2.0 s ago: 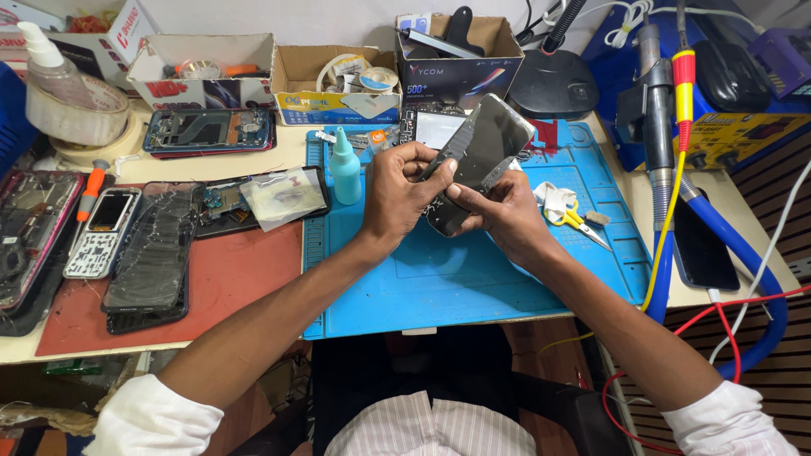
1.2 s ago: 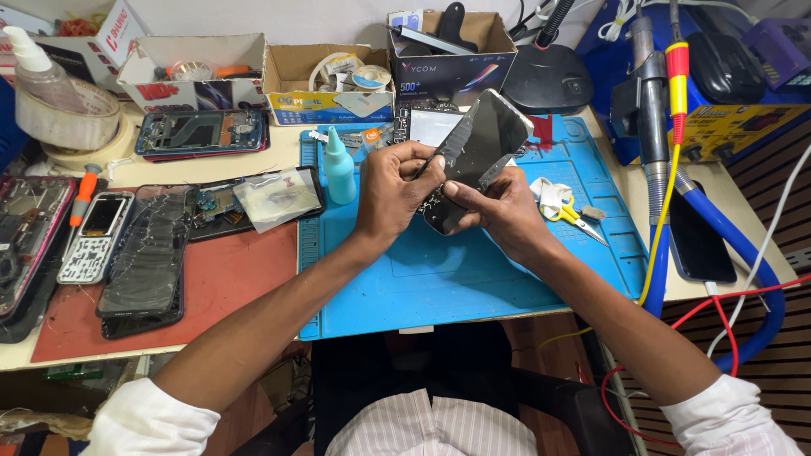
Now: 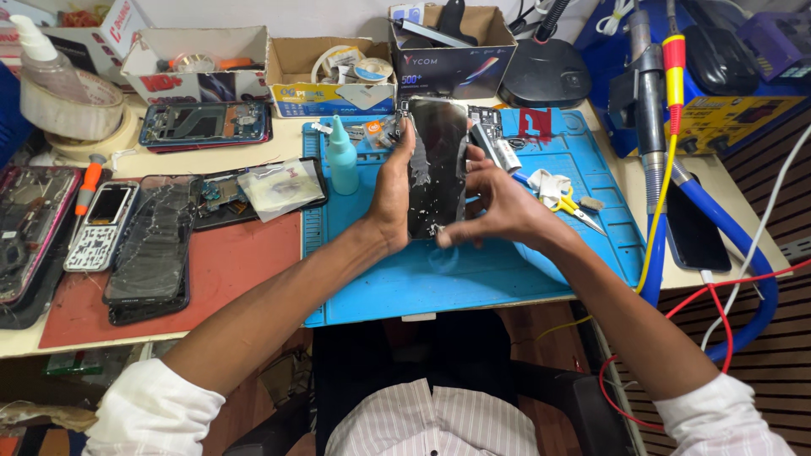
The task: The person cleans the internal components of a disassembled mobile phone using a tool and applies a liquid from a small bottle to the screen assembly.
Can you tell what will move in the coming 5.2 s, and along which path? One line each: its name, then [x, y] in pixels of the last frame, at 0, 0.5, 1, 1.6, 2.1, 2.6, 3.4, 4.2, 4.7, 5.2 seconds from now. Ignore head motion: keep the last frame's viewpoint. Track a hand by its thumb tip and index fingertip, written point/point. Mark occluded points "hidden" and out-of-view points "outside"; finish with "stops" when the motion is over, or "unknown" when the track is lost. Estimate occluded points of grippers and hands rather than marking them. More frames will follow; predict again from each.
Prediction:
black phone screen assembly: [437, 168] [421, 159] [428, 160] [428, 158] [423, 157] [425, 159] [428, 157] [424, 153] [408, 133] [416, 145]
left hand: [399, 119]/[465, 123] [378, 111]/[444, 112] [388, 107]/[454, 127] [387, 108]/[450, 115] [382, 105]/[453, 112] [383, 107]/[454, 112] [390, 107]/[458, 121] [380, 104]/[449, 104] [356, 94]/[429, 85] [369, 101]/[444, 102]
right hand: [442, 231]/[450, 200] [434, 300]/[401, 222] [451, 256]/[424, 173] [453, 320]/[403, 248] [467, 269]/[423, 198] [441, 287]/[416, 195] [447, 297]/[420, 228] [455, 250]/[432, 185] [481, 239]/[445, 176] [453, 274]/[420, 204]

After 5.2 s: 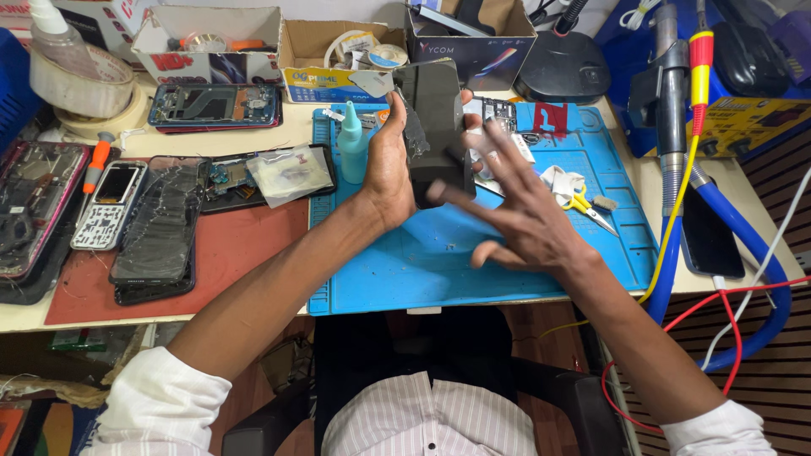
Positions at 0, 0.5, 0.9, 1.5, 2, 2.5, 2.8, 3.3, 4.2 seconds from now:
black phone screen assembly: [433, 134] [439, 134] [447, 149] [462, 133] [469, 124] [471, 127] [476, 125] [480, 128] [471, 134]
left hand: [388, 87]/[465, 91] [393, 88]/[469, 93] [413, 104]/[465, 124] [456, 137]/[463, 111] [455, 152]/[457, 103] [446, 145]/[453, 101] [450, 135]/[451, 108] [454, 143]/[461, 108] [461, 141]/[451, 140]
right hand: [466, 267]/[435, 194] [490, 166]/[480, 124] [460, 155]/[453, 130] [474, 139]/[467, 125] [485, 130]/[478, 113] [486, 129]/[482, 125] [487, 132]/[485, 125] [486, 135]/[481, 116] [474, 148]/[472, 127]

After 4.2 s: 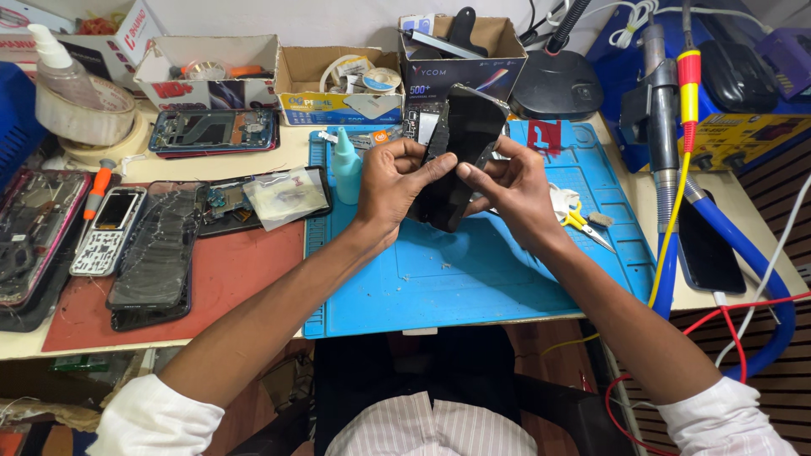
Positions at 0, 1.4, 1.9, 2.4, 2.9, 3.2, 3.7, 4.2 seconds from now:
left hand: [450, 162]/[441, 161] [450, 156]/[443, 164] [445, 166]/[453, 150] [445, 154]/[444, 159] [445, 164]/[452, 151] [441, 151]/[442, 155] [437, 160]/[449, 154] [437, 146]/[434, 165]

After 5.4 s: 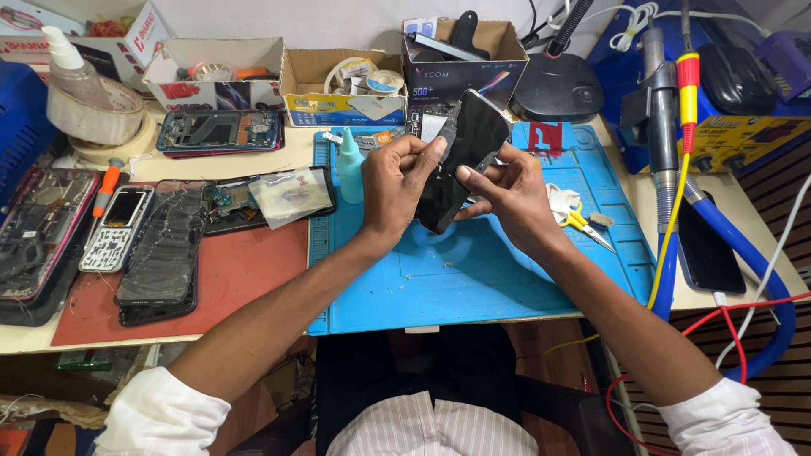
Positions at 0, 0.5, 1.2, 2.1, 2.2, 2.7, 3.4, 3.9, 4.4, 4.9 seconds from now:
left hand: [441, 144]/[436, 163] [449, 155]/[451, 155] [452, 160]/[452, 163] [448, 162]/[447, 162] [449, 158]/[444, 165] [453, 163]/[454, 164] [450, 148]/[437, 176] [444, 156]/[444, 164] [439, 139]/[427, 178] [441, 138]/[422, 176]

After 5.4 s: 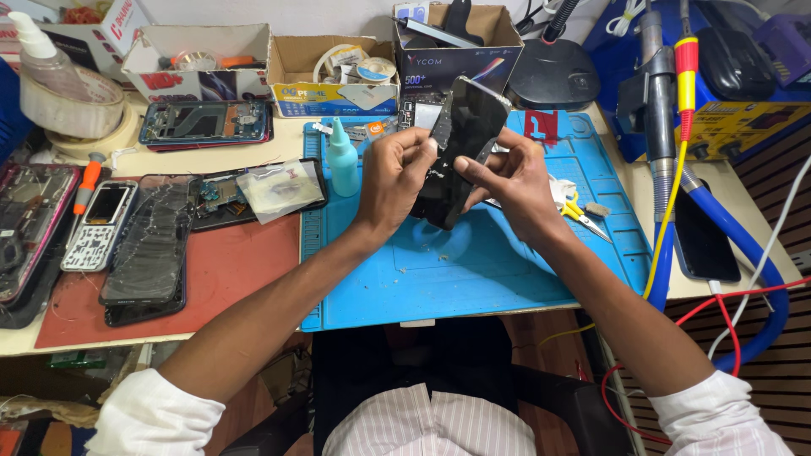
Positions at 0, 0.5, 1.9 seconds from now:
left hand: [435, 141]/[436, 162] [431, 120]/[426, 158] [433, 146]/[444, 146]

